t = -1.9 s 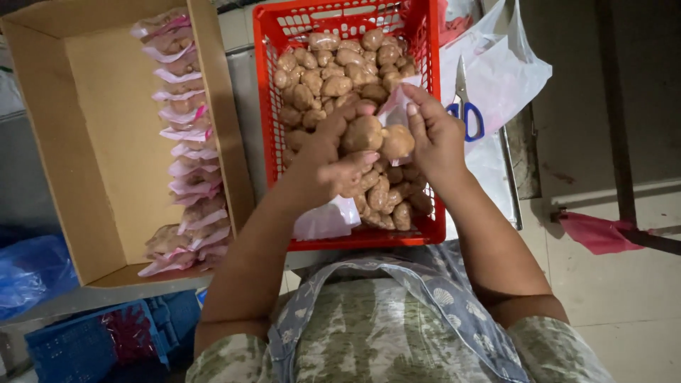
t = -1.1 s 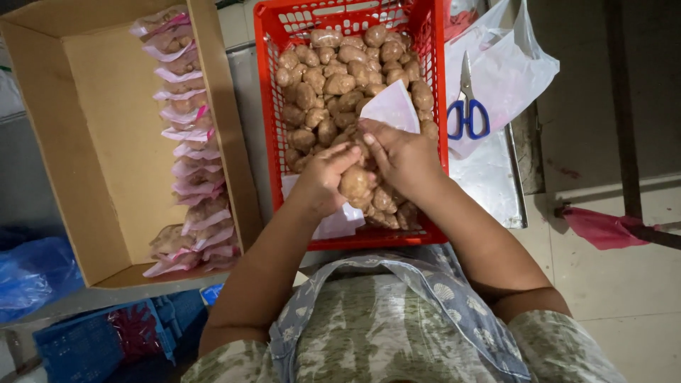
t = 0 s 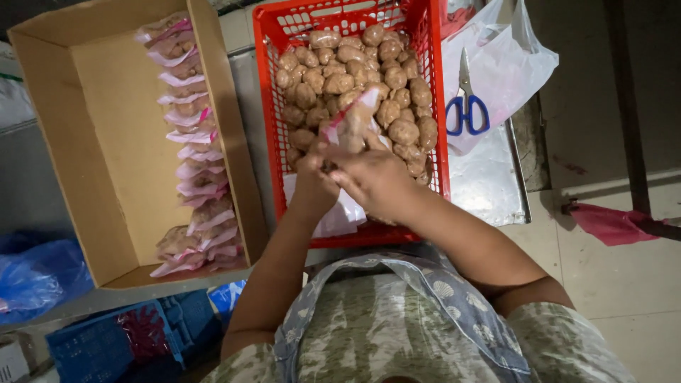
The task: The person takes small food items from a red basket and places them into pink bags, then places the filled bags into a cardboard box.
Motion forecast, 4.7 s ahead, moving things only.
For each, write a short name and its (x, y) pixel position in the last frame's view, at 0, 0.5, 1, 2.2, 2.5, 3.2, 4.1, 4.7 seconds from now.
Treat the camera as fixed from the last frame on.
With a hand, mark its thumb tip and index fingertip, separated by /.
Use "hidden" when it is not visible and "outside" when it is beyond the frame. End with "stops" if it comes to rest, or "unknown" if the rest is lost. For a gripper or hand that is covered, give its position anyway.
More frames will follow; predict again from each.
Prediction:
pink and clear plastic bag: (353, 121) (348, 135) (355, 138) (353, 142) (355, 141) (351, 153) (352, 153) (339, 150)
bunch of small brown sausages: (354, 127) (348, 134) (352, 146) (356, 146) (357, 145) (349, 156) (353, 157) (340, 155)
left hand: (332, 159)/(338, 153) (340, 163)/(335, 138) (339, 150)/(341, 137) (330, 162)/(327, 160) (327, 156)/(326, 159) (321, 130)/(324, 126) (309, 136)/(304, 111) (335, 152)/(321, 142)
right hand: (332, 179)/(334, 167) (357, 160)/(355, 143) (358, 132)/(353, 135) (371, 127)/(349, 143) (372, 125)/(346, 135) (362, 161)/(348, 138) (376, 145)/(346, 137) (366, 137)/(340, 138)

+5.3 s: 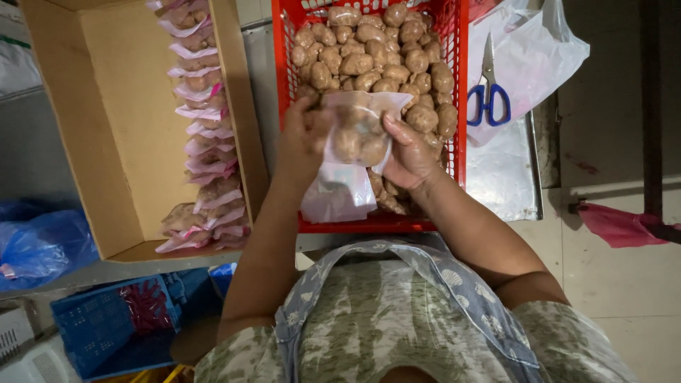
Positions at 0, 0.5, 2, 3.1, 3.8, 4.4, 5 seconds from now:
pink and clear plastic bag: (362, 130) (364, 136) (355, 162) (372, 139) (140, 198) (185, 205) (188, 200)
bunch of small brown sausages: (361, 135) (361, 139) (361, 161) (372, 142) (145, 197) (187, 202) (189, 195)
left hand: (327, 116)/(307, 100) (362, 118)/(352, 118) (337, 130)/(337, 123) (349, 120)/(345, 110) (104, 202)/(114, 191) (168, 207)/(140, 215) (336, 164)/(325, 150)
right hand: (385, 115)/(362, 111) (375, 121)/(357, 120) (383, 134)/(351, 134) (369, 116)/(359, 115) (443, 110)/(444, 105) (426, 116)/(429, 110) (389, 142)/(387, 133)

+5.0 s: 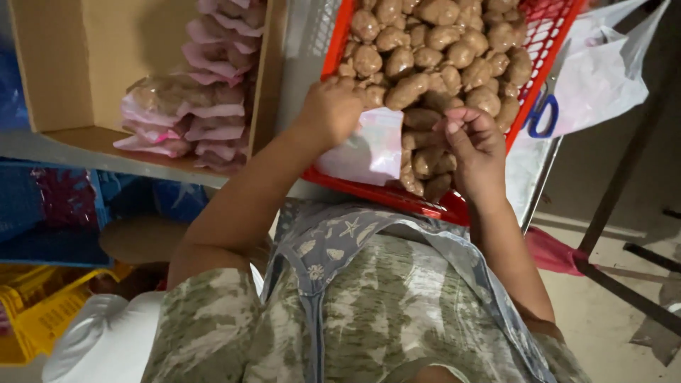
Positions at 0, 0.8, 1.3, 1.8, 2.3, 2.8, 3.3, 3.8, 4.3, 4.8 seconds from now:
pink and clear plastic bag: (364, 147) (362, 140) (404, 201) (399, 201) (431, 189) (487, 119) (510, 127) (514, 98) (510, 92) (538, 105)
left hand: (362, 122)/(357, 102) (349, 109)/(364, 100) (384, 204)/(397, 214) (385, 211)/(398, 224) (416, 197)/(409, 206) (438, 138)/(447, 135) (503, 131)/(500, 117) (532, 115)/(509, 74) (478, 95)/(487, 70) (405, 14)/outside
right hand: (449, 124)/(450, 113) (448, 138)/(437, 128) (407, 183)/(385, 145) (403, 183)/(371, 167) (437, 180)/(431, 169) (501, 111)/(492, 114) (504, 111)/(506, 136) (530, 90)/(543, 88) (539, 93)/(535, 79) (560, 110)/(570, 85)

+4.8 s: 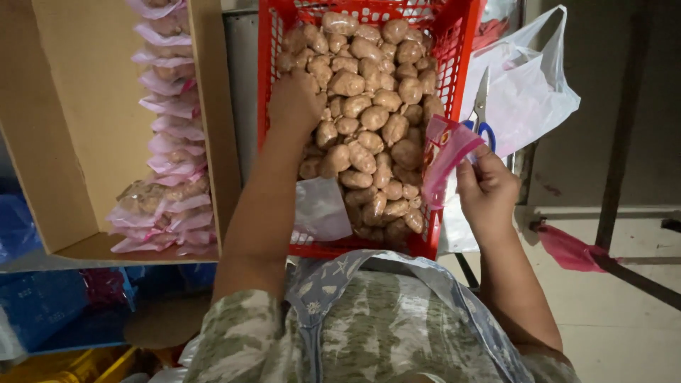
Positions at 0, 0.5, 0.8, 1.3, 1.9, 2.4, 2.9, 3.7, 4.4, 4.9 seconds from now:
pink and clear plastic bag: (447, 157) (443, 178) (447, 190) (442, 201) (459, 183) (422, 136) (399, 113) (399, 119) (359, 128) (342, 151)
bunch of small brown sausages: hidden hidden hidden (310, 92) (277, 55) (346, 144) (367, 184) (377, 162) (357, 134) (347, 149)
left hand: (321, 96)/(302, 85) (321, 97)/(307, 72) (308, 72)/(304, 57) (318, 106)/(320, 92) (269, 35)/(278, 40) (338, 144)/(345, 148) (388, 175)/(370, 185) (379, 159)/(384, 140) (351, 150)/(352, 136) (345, 179)/(344, 145)
right hand: (463, 161)/(466, 138) (460, 172)/(459, 159) (464, 183)/(470, 156) (458, 186)/(459, 163) (485, 169)/(483, 145) (445, 123)/(443, 102) (402, 131)/(392, 110) (396, 144)/(388, 127) (330, 182)/(328, 167) (354, 182)/(350, 141)

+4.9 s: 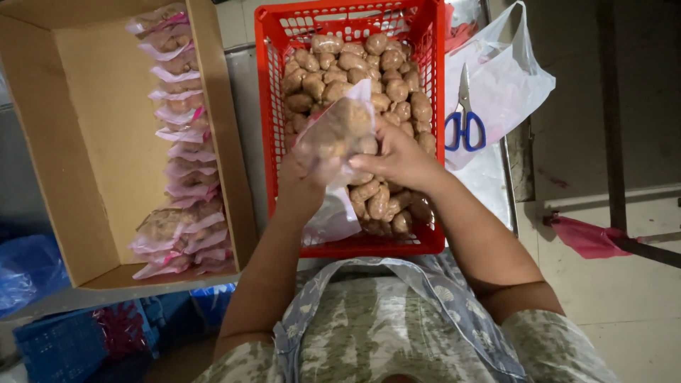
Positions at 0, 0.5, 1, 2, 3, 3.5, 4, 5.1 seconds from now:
pink and clear plastic bag: (338, 136) (359, 136) (371, 133) (365, 134) (369, 147) (374, 137) (369, 145) (359, 144)
bunch of small brown sausages: (343, 134) (356, 142) (371, 135) (366, 136) (371, 149) (377, 140) (374, 145) (359, 145)
left hand: (344, 159)/(339, 129) (353, 139)/(348, 134) (343, 165)/(345, 157) (334, 152)/(326, 149) (338, 126)/(345, 103) (343, 137)/(338, 133) (362, 192)/(352, 165) (347, 115)/(335, 127)
right hand: (353, 164)/(345, 131) (362, 140)/(362, 119) (374, 134)/(371, 124) (376, 129)/(358, 126) (379, 150)/(368, 130) (392, 136)/(370, 124) (388, 136)/(360, 139) (382, 121)/(347, 118)

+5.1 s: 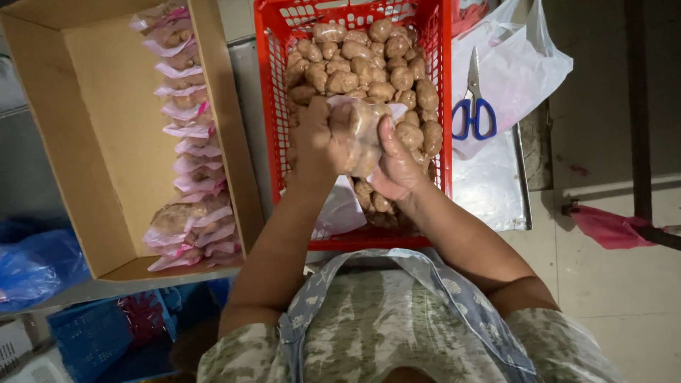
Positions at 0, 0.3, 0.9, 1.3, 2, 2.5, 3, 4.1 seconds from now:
pink and clear plastic bag: (362, 136) (364, 139) (366, 126) (368, 134) (353, 145) (129, 196) (154, 200) (159, 205)
bunch of small brown sausages: (362, 137) (362, 142) (370, 130) (370, 140) (353, 149) (145, 197) (156, 198) (159, 201)
left hand: (349, 106)/(338, 119) (349, 108)/(340, 113) (317, 138)/(309, 130) (369, 115)/(343, 113) (333, 122)/(336, 126) (101, 192)/(100, 194) (149, 224)/(140, 222) (324, 188)/(314, 174)
right hand: (384, 112)/(348, 109) (389, 113)/(353, 116) (402, 114)/(372, 107) (399, 112)/(361, 111) (401, 106)/(352, 111) (458, 106)/(457, 98) (440, 110)/(441, 103) (374, 170)/(371, 163)

